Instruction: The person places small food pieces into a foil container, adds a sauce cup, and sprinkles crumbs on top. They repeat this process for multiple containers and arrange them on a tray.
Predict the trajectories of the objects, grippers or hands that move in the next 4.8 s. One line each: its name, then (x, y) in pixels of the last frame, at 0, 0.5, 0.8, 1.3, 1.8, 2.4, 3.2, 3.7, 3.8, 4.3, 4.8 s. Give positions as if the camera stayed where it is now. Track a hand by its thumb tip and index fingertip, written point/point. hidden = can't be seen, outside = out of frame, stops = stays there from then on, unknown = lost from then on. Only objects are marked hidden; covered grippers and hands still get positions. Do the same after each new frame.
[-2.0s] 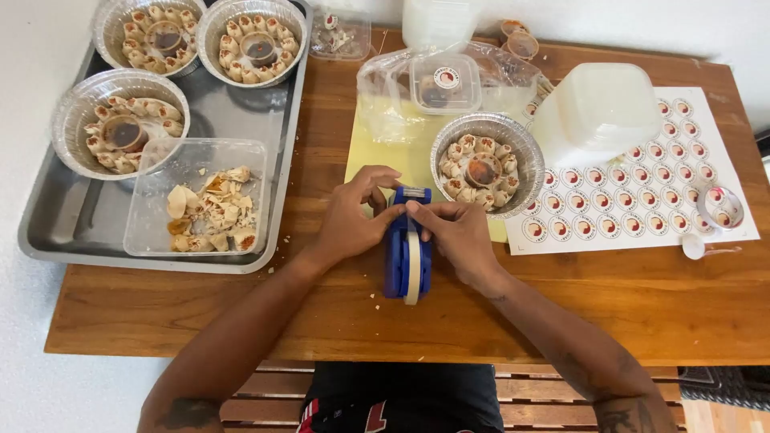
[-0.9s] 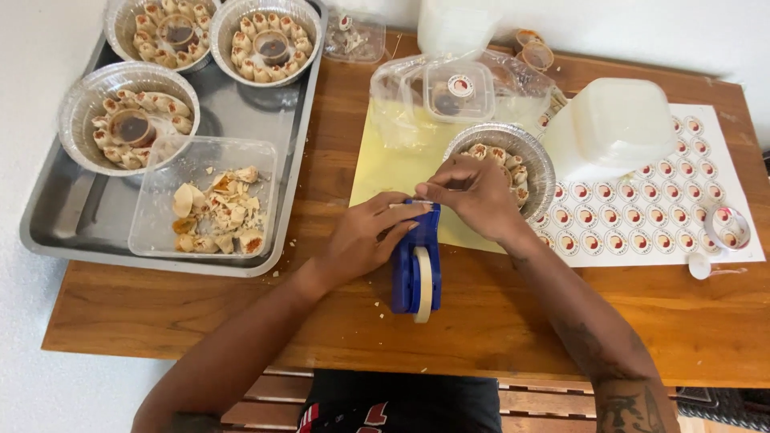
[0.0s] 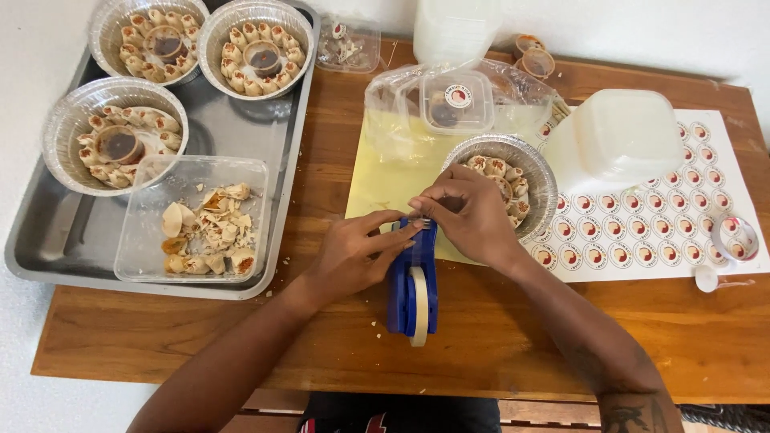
blue tape dispenser: (413, 283) (413, 286) (412, 286) (409, 295) (406, 296) (398, 281) (337, 151) (344, 112) (335, 120) stops
round foil container of food pieces: (500, 185) (500, 185) (500, 185) (500, 185) (500, 185) (503, 192) (465, 224) (445, 239) stops
small lidded sauce cup: (502, 222) (502, 222) (502, 222) (502, 222) (502, 222) (502, 222) (502, 222) (502, 222) (502, 222) (449, 253) (452, 248)
left hand: (408, 238)/(424, 226) (409, 238)/(422, 226) (408, 238)/(420, 228) (413, 244)/(428, 238) (399, 246)/(421, 221) (401, 326)/(368, 260) (357, 190)/(320, 127) (364, 153)/(312, 94) (379, 155)/(347, 103) (399, 216)/(411, 194) (426, 241)/(449, 208)
right hand: (416, 198)/(418, 204) (418, 207)/(417, 208) (421, 203)/(419, 207) (427, 190)/(427, 193) (482, 174)/(496, 135) (546, 217)/(585, 176) (522, 252)/(548, 183) (509, 257)/(529, 188) (502, 255)/(529, 189) (438, 270)/(464, 184) (433, 266)/(501, 200)

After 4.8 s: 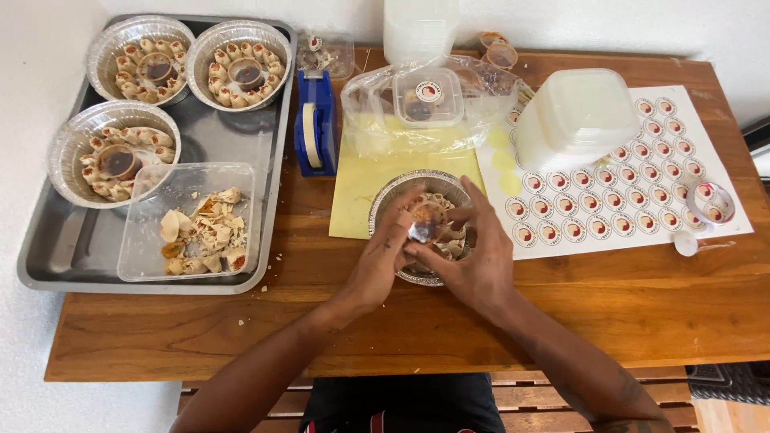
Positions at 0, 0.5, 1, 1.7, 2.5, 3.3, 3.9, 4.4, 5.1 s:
small lidded sauce cup: (423, 221) (405, 231) (399, 239) (391, 243) (391, 264) (397, 267) (405, 275) (406, 270) (412, 280)
strip of clear tape: hidden (430, 219) (417, 225) hidden hidden (420, 234) (423, 236) hidden hidden
left hand: (402, 219)/(424, 190) (393, 211)/(428, 211) (390, 204)/(424, 258) (409, 236)/(426, 240) (410, 245)/(427, 252) (414, 244)/(424, 252) (419, 246)/(421, 227) (413, 237)/(410, 216) (418, 244)/(416, 219)
right hand: (415, 247)/(469, 178) (475, 236)/(437, 202) (465, 244)/(422, 221) (448, 249)/(414, 234) (449, 264)/(417, 241) (436, 243)/(428, 227) (434, 233)/(433, 237) (459, 235)/(452, 228) (462, 237)/(425, 234)

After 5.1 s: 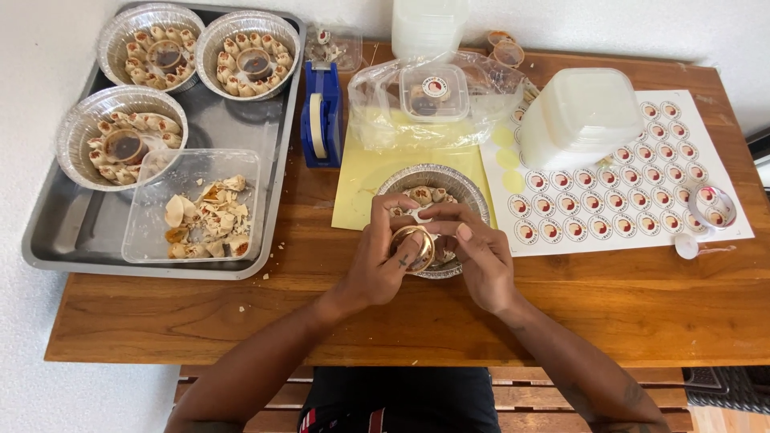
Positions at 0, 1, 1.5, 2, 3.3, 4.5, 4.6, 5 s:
small lidded sauce cup: (413, 248) (431, 236) (429, 224) (435, 236) (434, 212) (422, 223) stops
left hand: (419, 233)/(418, 208) (427, 234)/(436, 208) (422, 229)/(423, 194) (433, 227)/(430, 189) (396, 199)/(397, 178) (382, 210)/(399, 191) (375, 212)/(397, 186) (373, 199)/(379, 168)
right hand: (462, 228)/(425, 224) (449, 217)/(448, 212) (448, 213)/(443, 192) (438, 220)/(443, 209) (421, 236)/(428, 205) (484, 200)/(477, 174) (483, 197)/(473, 177) (479, 201)/(481, 193)

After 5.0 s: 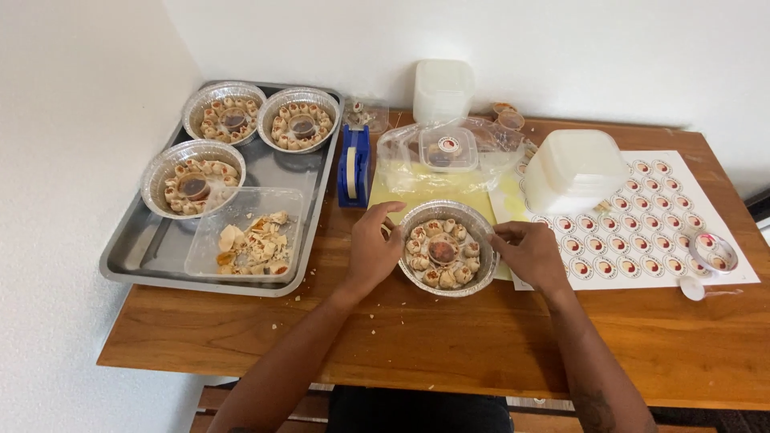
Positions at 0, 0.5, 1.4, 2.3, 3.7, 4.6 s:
left hand: (397, 230)/(403, 204) (398, 233)/(400, 208) (381, 213)/(385, 216) (389, 228)/(399, 217) (402, 245)/(411, 235) (402, 246)/(406, 239)
right hand: (490, 237)/(492, 231) (492, 233)/(489, 222) (461, 219)/(451, 213) (457, 220)/(446, 212) (481, 257)/(473, 247) (474, 248)/(467, 237)

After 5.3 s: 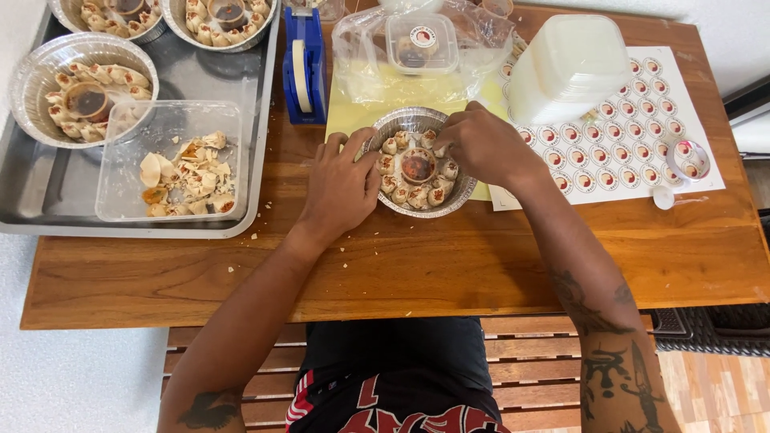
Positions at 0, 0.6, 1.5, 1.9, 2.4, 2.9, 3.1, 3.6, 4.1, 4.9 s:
small rolled food piece: (440, 149) (431, 142) (360, 108) hidden hidden hidden hidden hidden hidden hidden
small rolled food piece: hidden hidden hidden hidden hidden (277, 136) (368, 137) (431, 129) (397, 163) (393, 160)
left hand: (373, 169)/(376, 161) (375, 170)/(377, 160) (366, 161)/(369, 158) (371, 172)/(364, 175) (372, 167)/(366, 174) (363, 157)/(362, 170) (373, 158)/(374, 145) (371, 150)/(386, 137) (392, 160)/(394, 157) (382, 150)/(385, 156)
right hand: (454, 152)/(436, 147) (442, 143)/(431, 135) (330, 115)/(320, 106) (231, 145)/(231, 137) (220, 152)/(213, 141) (289, 146)/(263, 117) (380, 147)/(366, 115) (432, 141)/(419, 114) (405, 170)/(388, 149) (405, 170)/(380, 132)

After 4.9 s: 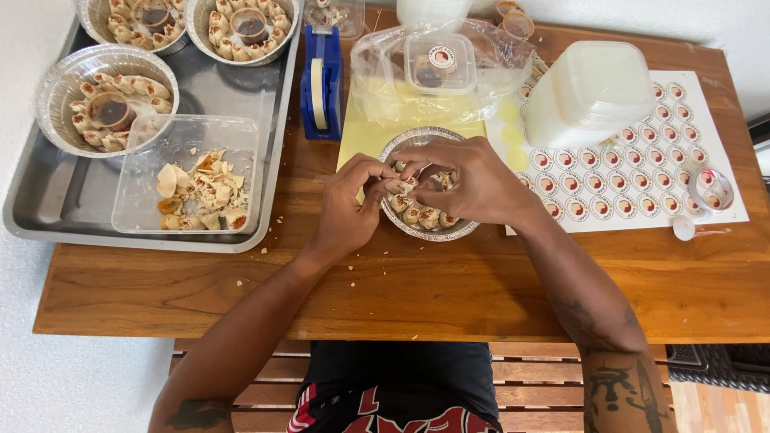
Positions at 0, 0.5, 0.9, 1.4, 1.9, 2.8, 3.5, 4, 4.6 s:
small rolled food piece: (405, 184) (422, 155) (434, 151) (432, 157) (451, 163) stops
left hand: (395, 173)/(398, 179) (363, 156)/(365, 162) (347, 171)/(348, 171) (354, 164)/(356, 164) (359, 164)/(364, 162) (364, 166)/(369, 162) (383, 162)/(383, 164) stops
right hand: (417, 195)/(394, 156) (427, 168)/(405, 146) (445, 156)/(430, 142) (440, 163)/(426, 150) (462, 153)/(452, 147) (444, 164)/(439, 153) (467, 175)/(469, 170) (467, 177)/(467, 175) (463, 179)/(462, 178)

